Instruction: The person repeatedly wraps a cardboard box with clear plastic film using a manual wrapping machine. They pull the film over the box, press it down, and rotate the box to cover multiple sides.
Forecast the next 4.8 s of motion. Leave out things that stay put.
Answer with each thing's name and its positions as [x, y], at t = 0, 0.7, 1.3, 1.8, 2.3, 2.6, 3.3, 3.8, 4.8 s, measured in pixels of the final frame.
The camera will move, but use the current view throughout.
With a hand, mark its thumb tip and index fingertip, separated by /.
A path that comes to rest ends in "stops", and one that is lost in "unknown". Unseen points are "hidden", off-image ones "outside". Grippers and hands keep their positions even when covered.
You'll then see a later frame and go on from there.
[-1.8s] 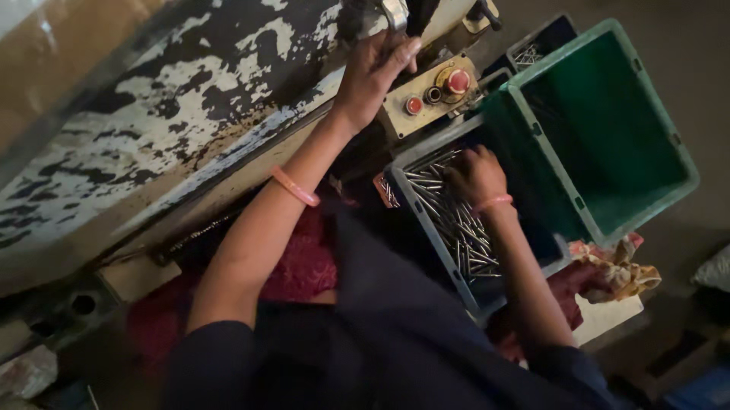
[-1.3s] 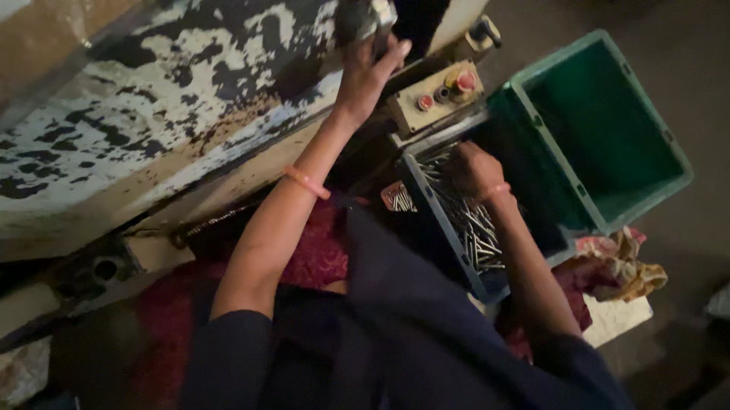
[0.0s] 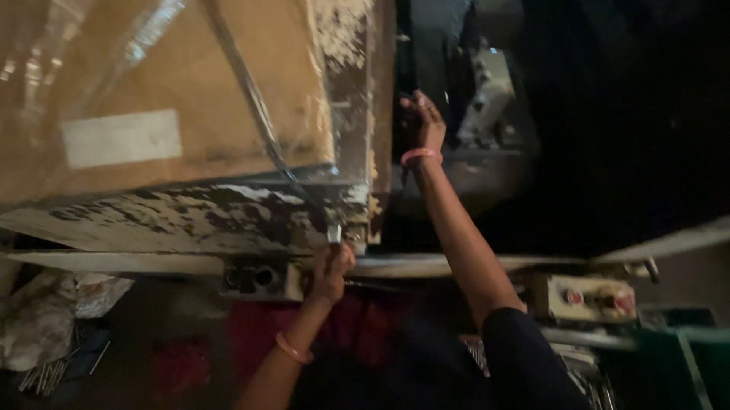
sliding machine door with plastic-wrapped cardboard cover: [182, 131] [186, 111] [196, 109] [201, 136] [201, 136] [201, 136] [201, 136] [201, 136] [250, 173]
thin steel pin: [417, 107] [431, 53] [397, 40] hidden hidden hidden hidden hidden hidden
thin steel pin: hidden [408, 43] [407, 54] hidden hidden hidden [414, 57] hidden hidden
left hand: [343, 253]/[346, 263] [349, 264]/[348, 270] [346, 272]/[349, 274] [344, 263]/[349, 254] [236, 276]/[234, 277] [239, 305]/[233, 304] [235, 292]/[228, 288] [306, 272]/[295, 255] [380, 260]/[348, 230]
right hand: [422, 98]/[416, 92] [428, 39]/[428, 36] [409, 33]/[401, 33] [423, 53]/[424, 47] [408, 40]/[419, 28] [420, 40]/[432, 28] [396, 46]/[399, 55] [392, 89]/[393, 90] [514, 232]/[508, 234]

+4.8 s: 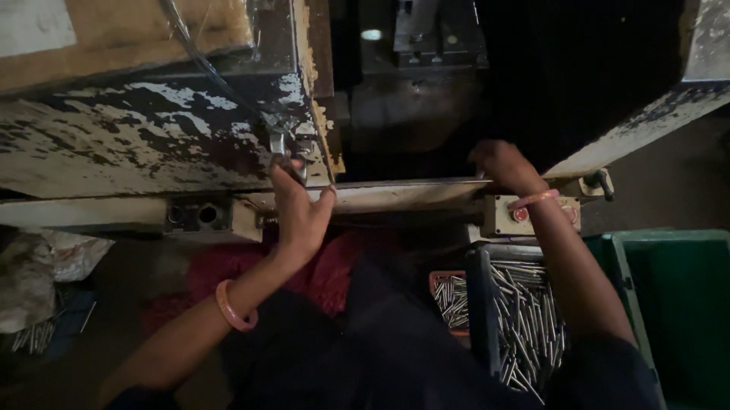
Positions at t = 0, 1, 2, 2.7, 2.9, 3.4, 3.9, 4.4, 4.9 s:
sliding machine door with plastic-wrapped cardboard cover: [148, 80] [103, 36] [105, 28] [96, 28] [81, 17] [76, 36] [99, 81] [173, 111] [343, 152]
thin steel pin: hidden outside outside outside [330, 26] [379, 103] [468, 139] [559, 197] [715, 300]
left hand: [329, 186]/[292, 156] [295, 190]/[300, 196] [303, 213]/[302, 212] [296, 206]/[299, 208] [292, 191]/[297, 199] [269, 187]/[271, 184] [244, 172]/[249, 174] [330, 186]/[314, 175] [441, 217]/[426, 187]
right hand: [476, 156]/[472, 159] outside outside outside [324, 22]/[318, 29] [380, 105]/[370, 106] [469, 141]/[458, 145] [569, 202]/[552, 194] [718, 306]/[710, 293]

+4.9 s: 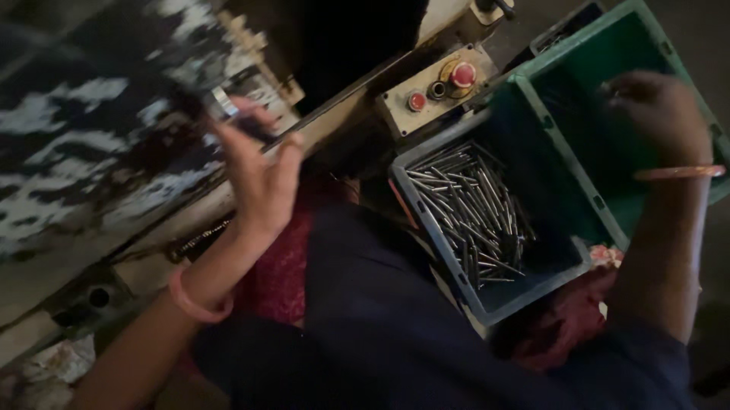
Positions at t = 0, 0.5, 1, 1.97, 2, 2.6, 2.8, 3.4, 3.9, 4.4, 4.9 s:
sliding machine door with plastic-wrapped cardboard cover: [114, 108] [171, 73] [193, 82] outside stops
thin steel pin: [610, 93] [586, 102] hidden hidden hidden hidden hidden hidden hidden hidden hidden
left hand: [294, 134]/[252, 107] [416, 45]/outside [415, 35]/outside [36, 178]/outside [34, 169]/outside [31, 160]/outside [36, 154]/outside [33, 152]/outside [42, 151]/outside [28, 143]/outside [12, 153]/outside
right hand: [614, 98]/[606, 88] [602, 107]/[593, 99] [595, 79]/[585, 76] [470, 70]/[472, 60] [473, 58]/[472, 43] outside outside outside outside outside outside

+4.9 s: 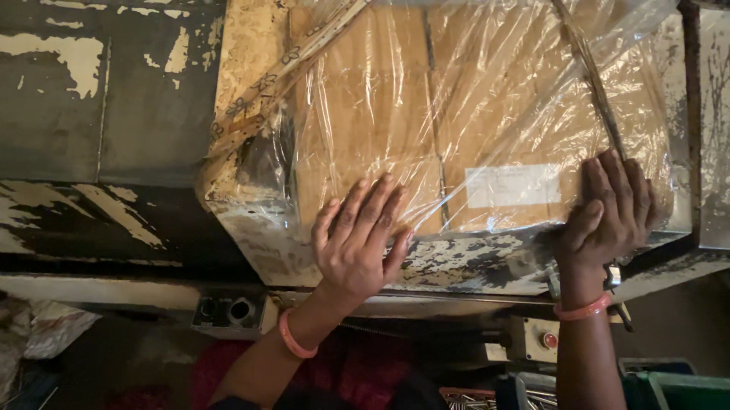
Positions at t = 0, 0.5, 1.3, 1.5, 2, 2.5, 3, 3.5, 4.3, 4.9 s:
right hand: [602, 202]/[591, 159] [609, 204]/[594, 159] [606, 204]/[593, 159] [606, 205]/[593, 159] [605, 204]/[592, 159] [603, 203]/[594, 159] [604, 203]/[593, 158] [604, 203]/[592, 158] [603, 204]/[596, 160] [590, 210]/[586, 192]

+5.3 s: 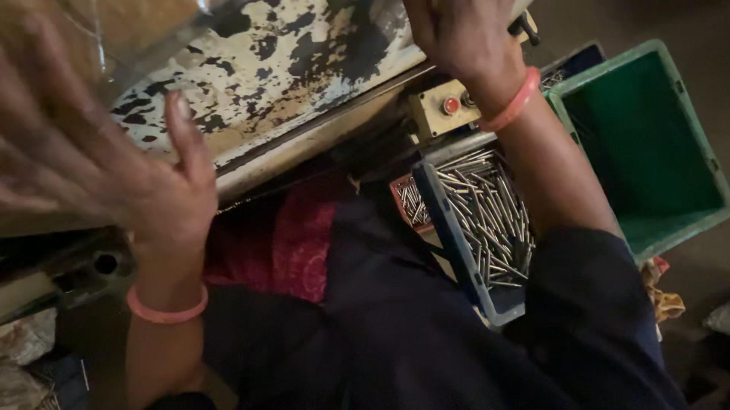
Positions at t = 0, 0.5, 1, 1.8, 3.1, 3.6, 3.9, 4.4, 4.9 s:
sliding machine door with plastic-wrapped cardboard cover: [228, 74] [228, 74] [170, 93] [55, 130] outside outside outside outside outside
thin steel pin: hidden hidden [506, 167] [504, 126] hidden outside outside hidden hidden
left hand: [157, 86]/[45, 50] [403, 105]/[384, 54] unknown

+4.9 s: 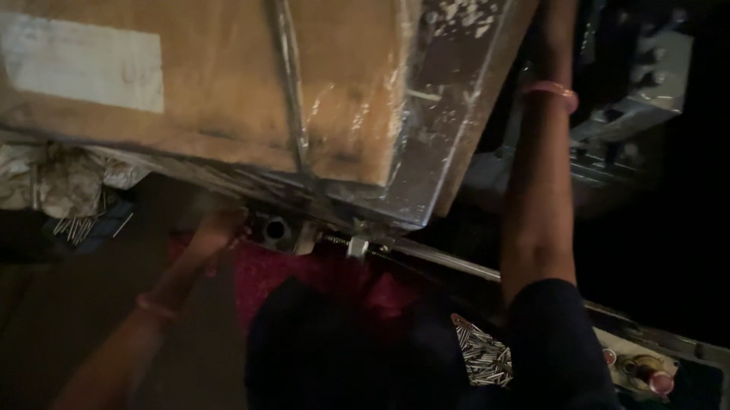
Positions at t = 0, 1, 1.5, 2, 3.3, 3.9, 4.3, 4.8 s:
sliding machine door with plastic-wrapped cardboard cover: [228, 97] [228, 97] [220, 83] [303, 118] [418, 195] [487, 80] stops
thin steel pin: hidden hidden [512, 138] [542, 221] hidden hidden hidden hidden
left hand: [249, 219]/[247, 225] [265, 209]/[254, 204] [363, 238]/[366, 209] [394, 217]/[373, 175] [613, 310]/[643, 277] [390, 162]/[379, 104] [402, 110]/[375, 26] [404, 114]/[380, 32]
right hand: outside outside/[515, 10] [576, 62]/[515, 97] [546, 177]/[535, 181] [580, 341]/[590, 316] outside outside outside

